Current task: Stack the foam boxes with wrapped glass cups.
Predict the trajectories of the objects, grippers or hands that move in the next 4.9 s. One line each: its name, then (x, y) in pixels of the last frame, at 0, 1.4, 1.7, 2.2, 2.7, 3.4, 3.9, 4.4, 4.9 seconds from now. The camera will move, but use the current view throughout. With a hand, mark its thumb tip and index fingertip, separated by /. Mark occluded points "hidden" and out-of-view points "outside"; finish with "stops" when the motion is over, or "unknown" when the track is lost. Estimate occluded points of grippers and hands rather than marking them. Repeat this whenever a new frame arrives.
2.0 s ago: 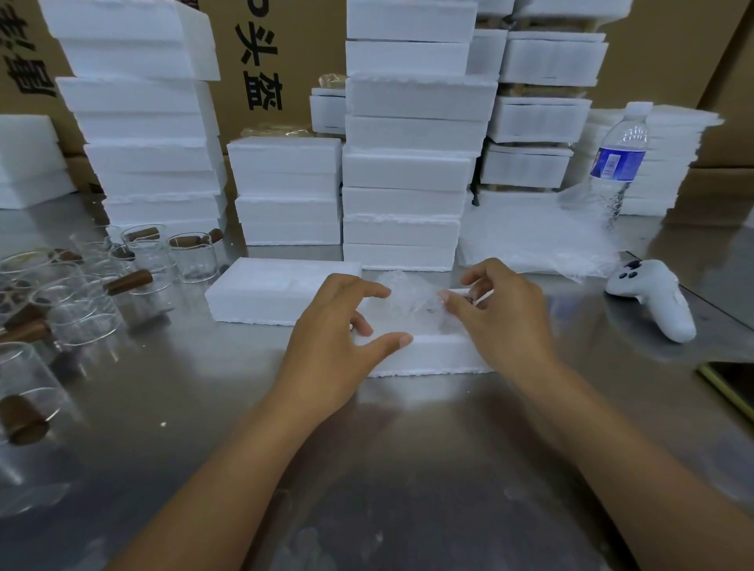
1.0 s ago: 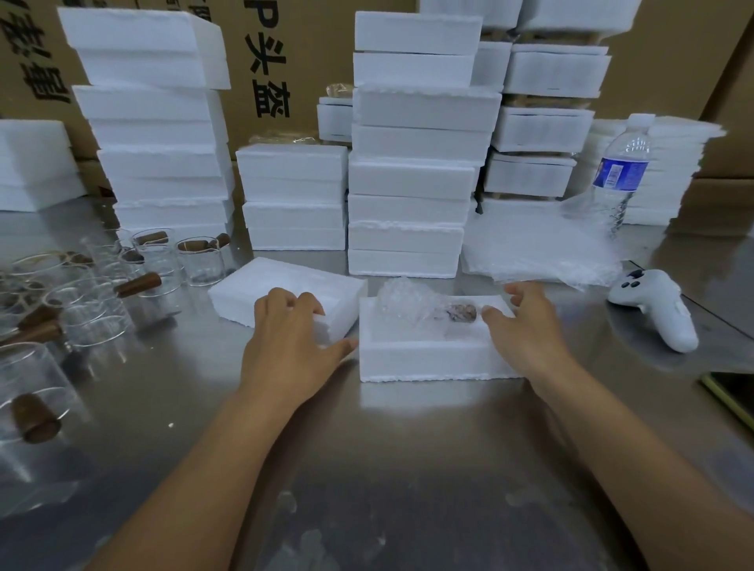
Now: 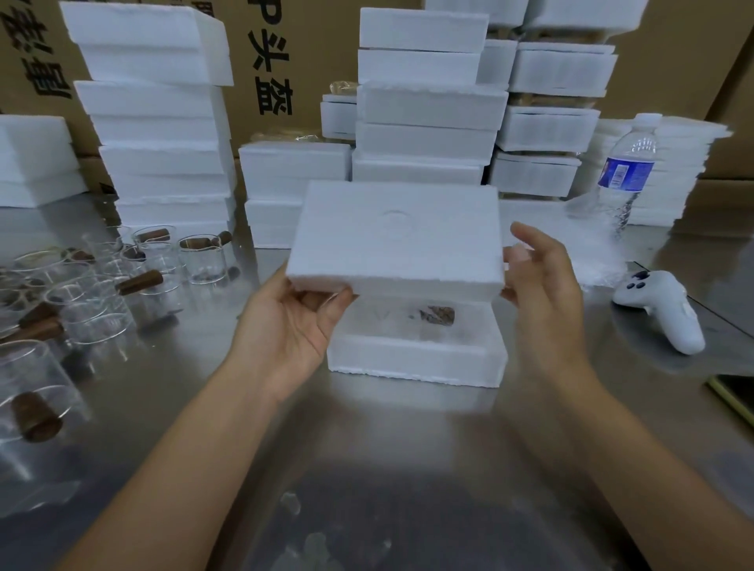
white foam box lid: (398, 239) (418, 292) (418, 292) (420, 294) (422, 301) (422, 301) (420, 300) (390, 292) (431, 154)
white foam box base: (417, 347) (417, 347) (417, 347) (417, 347) (417, 347) (417, 347) (420, 359) (389, 349) (430, 221)
left hand: (311, 257)/(331, 245) (343, 273)/(344, 251) (355, 277)/(345, 245) (356, 272)/(352, 242) (355, 283)/(351, 265) (356, 283)/(351, 264) (362, 283)/(348, 280) (334, 280)/(337, 287) (251, 236)/(322, 242)
right hand: (511, 246)/(504, 225) (501, 281)/(493, 254) (497, 281)/(493, 240) (483, 284)/(483, 257) (489, 284)/(489, 258) (486, 285)/(490, 257) (480, 287)/(481, 302) (443, 291)/(437, 282) (503, 144)/(497, 141)

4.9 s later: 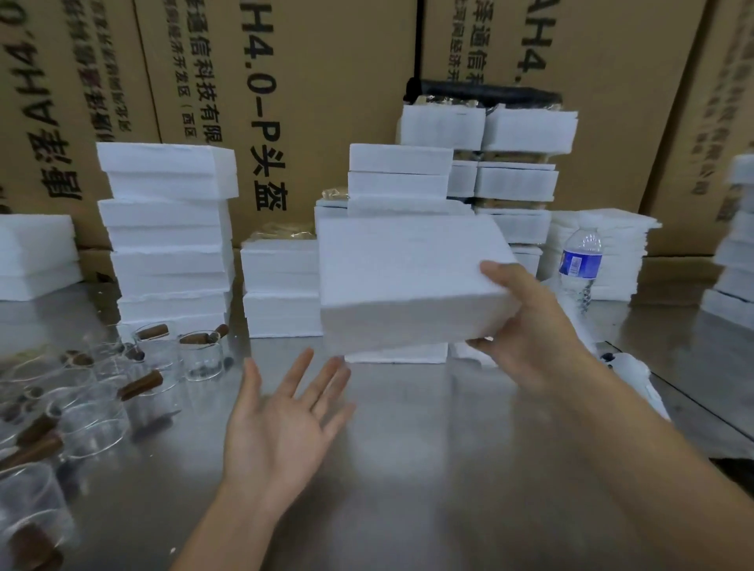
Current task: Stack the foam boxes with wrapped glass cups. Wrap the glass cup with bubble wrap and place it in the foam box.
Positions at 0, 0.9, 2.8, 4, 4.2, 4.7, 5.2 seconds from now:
white foam box lid: (415, 268) (410, 148) (418, 155) stops
white foam box base: (418, 332) (407, 180) (415, 189) stops
left hand: (261, 349)/(322, 346) (389, 398)/(383, 412) unknown
right hand: (473, 272)/(468, 266) (440, 128)/(450, 144) unknown

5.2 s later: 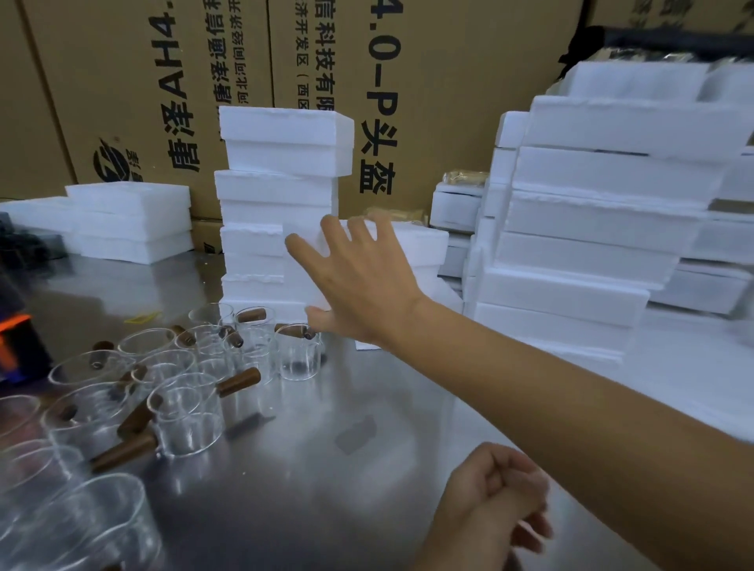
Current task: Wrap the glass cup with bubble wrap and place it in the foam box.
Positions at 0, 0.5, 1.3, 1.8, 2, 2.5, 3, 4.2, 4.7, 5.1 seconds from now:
white foam box lid: hidden hidden (643, 466) (651, 474) (641, 466) (418, 356) (393, 430) hidden hidden hidden
white foam box base: hidden hidden (666, 548) (667, 562) (659, 555) (619, 514) (618, 510) (629, 502) stops
glass cup with wooden handle: (298, 351) (298, 351) (298, 351) (298, 351) (298, 351) (298, 351) (298, 351) (298, 351) (318, 365) (406, 317)

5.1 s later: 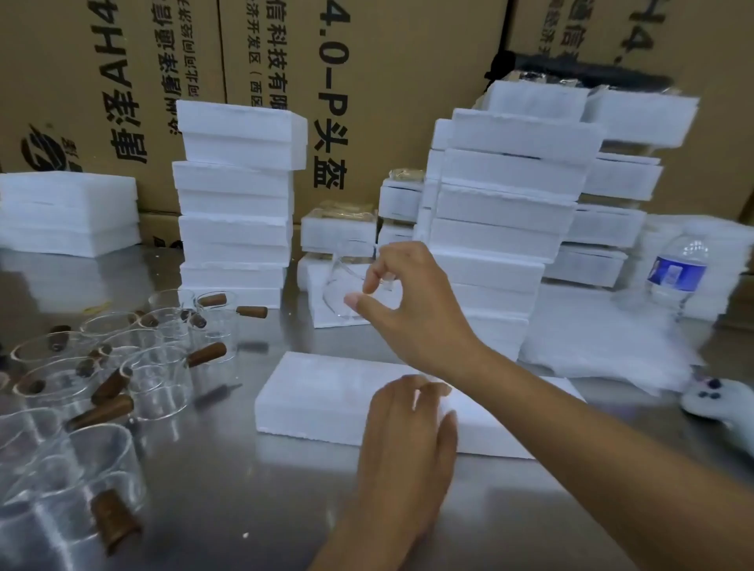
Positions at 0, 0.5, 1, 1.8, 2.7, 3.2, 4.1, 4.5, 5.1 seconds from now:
glass cup with wooden handle: (357, 283) (483, 399) (423, 367) (417, 370) (380, 330) (488, 404) (639, 321) (625, 320) (551, 344)
clear bubble wrap bag: hidden hidden (608, 332) (608, 329) (492, 454) (510, 460) (503, 440) (473, 448) (465, 402)
right hand: (345, 297)/(365, 293) (478, 424)/(496, 398) (601, 335)/(613, 318) (618, 313)/(614, 321) (455, 468)/(437, 424) (524, 407)/(517, 405) (621, 355)/(611, 364) (615, 358)/(606, 358) (566, 379)/(563, 377)

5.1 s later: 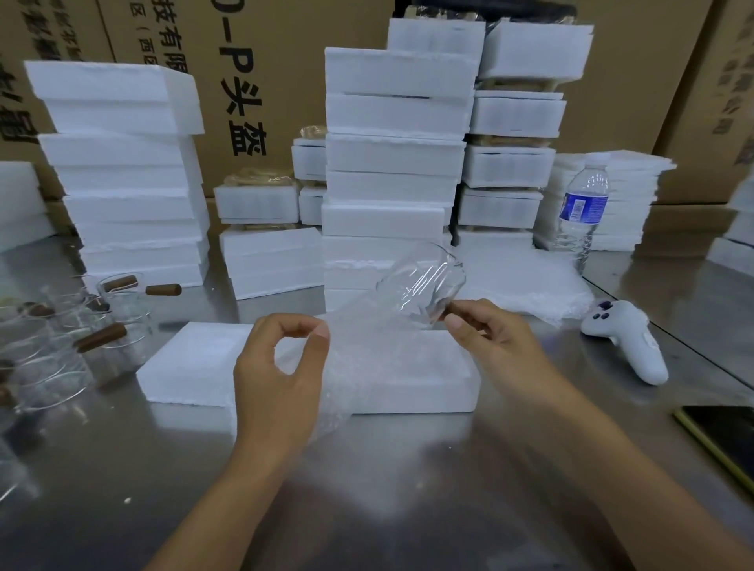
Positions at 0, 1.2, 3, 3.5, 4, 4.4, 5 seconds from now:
glass cup with wooden handle: (422, 283) (407, 294) hidden (360, 335) (309, 343) (291, 334) (348, 356)
clear bubble wrap bag: (336, 347) (309, 412) hidden (428, 365) (366, 313) (349, 295) (422, 327)
left hand: (320, 327)/(322, 329) (379, 379)/(380, 381) (284, 273)/(250, 249) (347, 334)/(359, 313) (310, 323)/(329, 299) (283, 313)/(318, 286) (380, 363)/(376, 320)

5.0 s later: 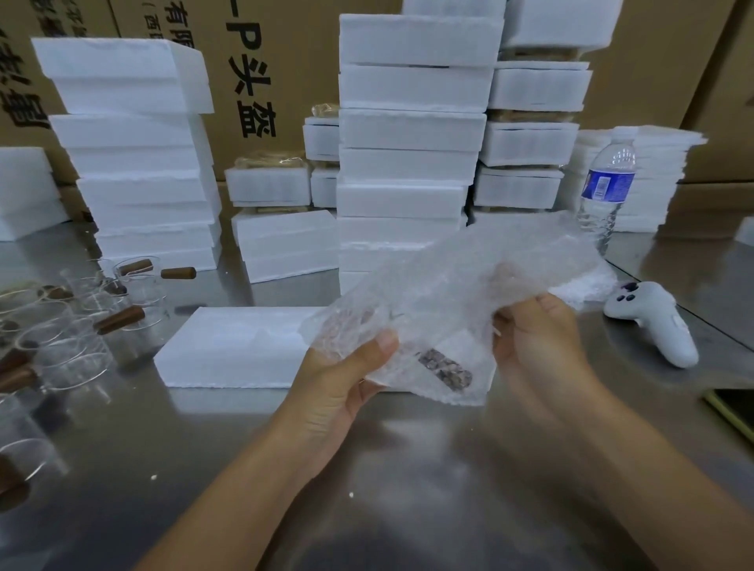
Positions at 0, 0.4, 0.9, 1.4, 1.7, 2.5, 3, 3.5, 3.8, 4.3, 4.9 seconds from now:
glass cup with wooden handle: (371, 336) (336, 319) (382, 328) (383, 331) (396, 353) (394, 352) (387, 353) (390, 352) (368, 327) (390, 358) (432, 315)
clear bubble wrap bag: (448, 306) (377, 254) (405, 275) (406, 282) (416, 294) (397, 317) (386, 338) (392, 347) (373, 324) (394, 354) (434, 313)
left hand: (407, 342)/(399, 300) (335, 292)/(348, 273) (388, 320)/(366, 287) (409, 348)/(380, 301) (435, 379)/(404, 341) (435, 379)/(398, 306) (439, 381)/(389, 291) (425, 378)/(394, 333) (415, 354)/(358, 322) (424, 380)/(400, 356) (402, 377)/(390, 312)
right hand: (485, 283)/(476, 295) (404, 329)/(422, 299) (452, 290)/(442, 299) (445, 294)/(430, 309) (439, 305)/(430, 297) (465, 298)/(453, 301) (409, 338)/(386, 335) (434, 314)/(398, 333) (442, 301)/(431, 278) (439, 300)/(428, 317) (494, 280)/(485, 285)

